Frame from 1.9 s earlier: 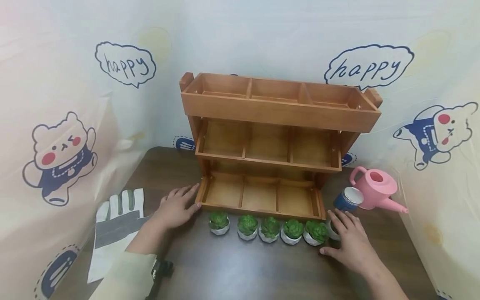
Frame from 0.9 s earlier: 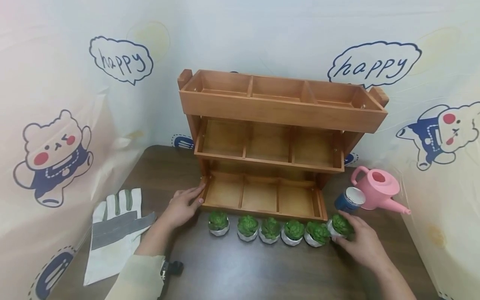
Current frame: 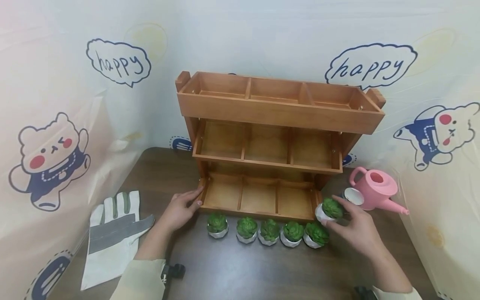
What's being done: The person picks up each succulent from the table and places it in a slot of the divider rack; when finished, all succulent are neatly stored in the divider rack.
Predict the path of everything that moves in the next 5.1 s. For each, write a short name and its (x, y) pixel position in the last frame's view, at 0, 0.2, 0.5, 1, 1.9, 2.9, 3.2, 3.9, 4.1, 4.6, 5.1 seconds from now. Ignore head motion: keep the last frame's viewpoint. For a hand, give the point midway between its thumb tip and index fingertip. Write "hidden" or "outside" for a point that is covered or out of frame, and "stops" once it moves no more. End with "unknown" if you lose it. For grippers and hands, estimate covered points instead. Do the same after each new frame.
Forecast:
green succulent in white pot: (329, 211) (324, 210) (318, 206) (305, 204) (293, 203) stops
right hand: (322, 210) (316, 208) (309, 204) (297, 203) (284, 202) (283, 206) (287, 206) (298, 215) (301, 219) (306, 228) (309, 234)

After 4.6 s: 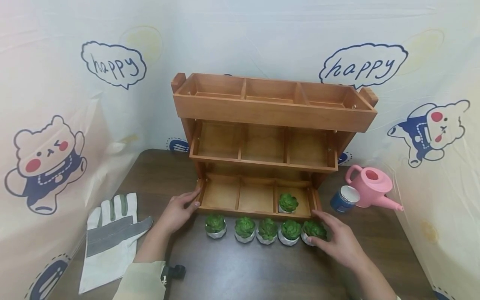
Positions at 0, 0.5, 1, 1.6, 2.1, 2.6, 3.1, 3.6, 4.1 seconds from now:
green succulent in white pot: (313, 232) (314, 233) (314, 233) (314, 231) (315, 228) (314, 223) (310, 218) (300, 213) (288, 208)
right hand: (304, 226) (306, 232) (305, 232) (307, 229) (307, 226) (307, 221) (302, 216) (293, 211) (280, 208)

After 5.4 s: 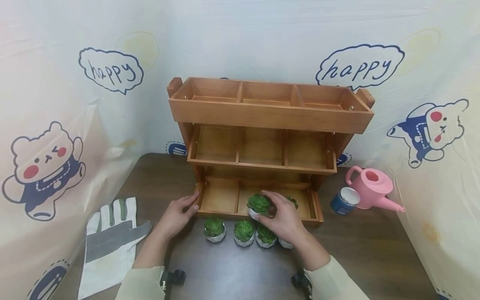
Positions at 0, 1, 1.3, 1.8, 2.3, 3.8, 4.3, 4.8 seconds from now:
green succulent in white pot: (259, 206) (249, 200) (248, 200) stops
right hand: (251, 204) (241, 197) (241, 197) (240, 201) (242, 203) (266, 211) (276, 218) (282, 226)

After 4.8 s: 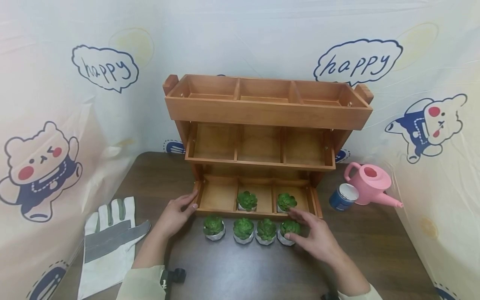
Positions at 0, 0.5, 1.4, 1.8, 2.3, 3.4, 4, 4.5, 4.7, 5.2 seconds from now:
green succulent in white pot: (288, 232) (288, 232) (289, 230) (290, 228) (287, 224) (274, 214) (262, 210) (252, 208) (248, 207) (236, 209)
right hand: (281, 223) (281, 229) (282, 229) (282, 227) (281, 222) (266, 214) (255, 210) (245, 209) (241, 209) (228, 208)

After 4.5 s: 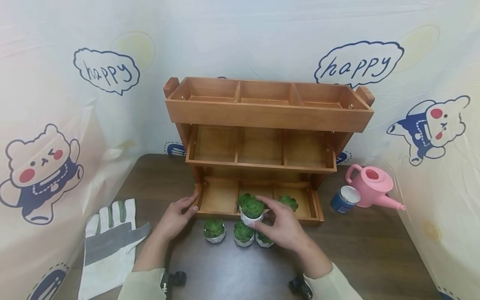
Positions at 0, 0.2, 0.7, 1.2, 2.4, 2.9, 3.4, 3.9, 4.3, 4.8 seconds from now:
green succulent in white pot: (253, 211) (248, 210) (236, 211) (226, 210) (211, 203) stops
right hand: (246, 211) (241, 211) (229, 210) (219, 209) (204, 202) (202, 200) (201, 198) (202, 200) (203, 201) (208, 197)

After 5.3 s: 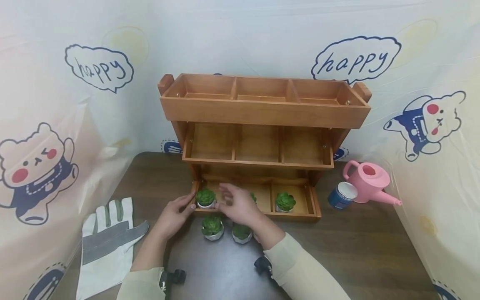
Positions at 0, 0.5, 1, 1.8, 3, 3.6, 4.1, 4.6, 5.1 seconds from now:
right hand: (211, 195) (218, 198) (224, 202) (235, 208) (253, 222) (255, 227) (256, 230) stops

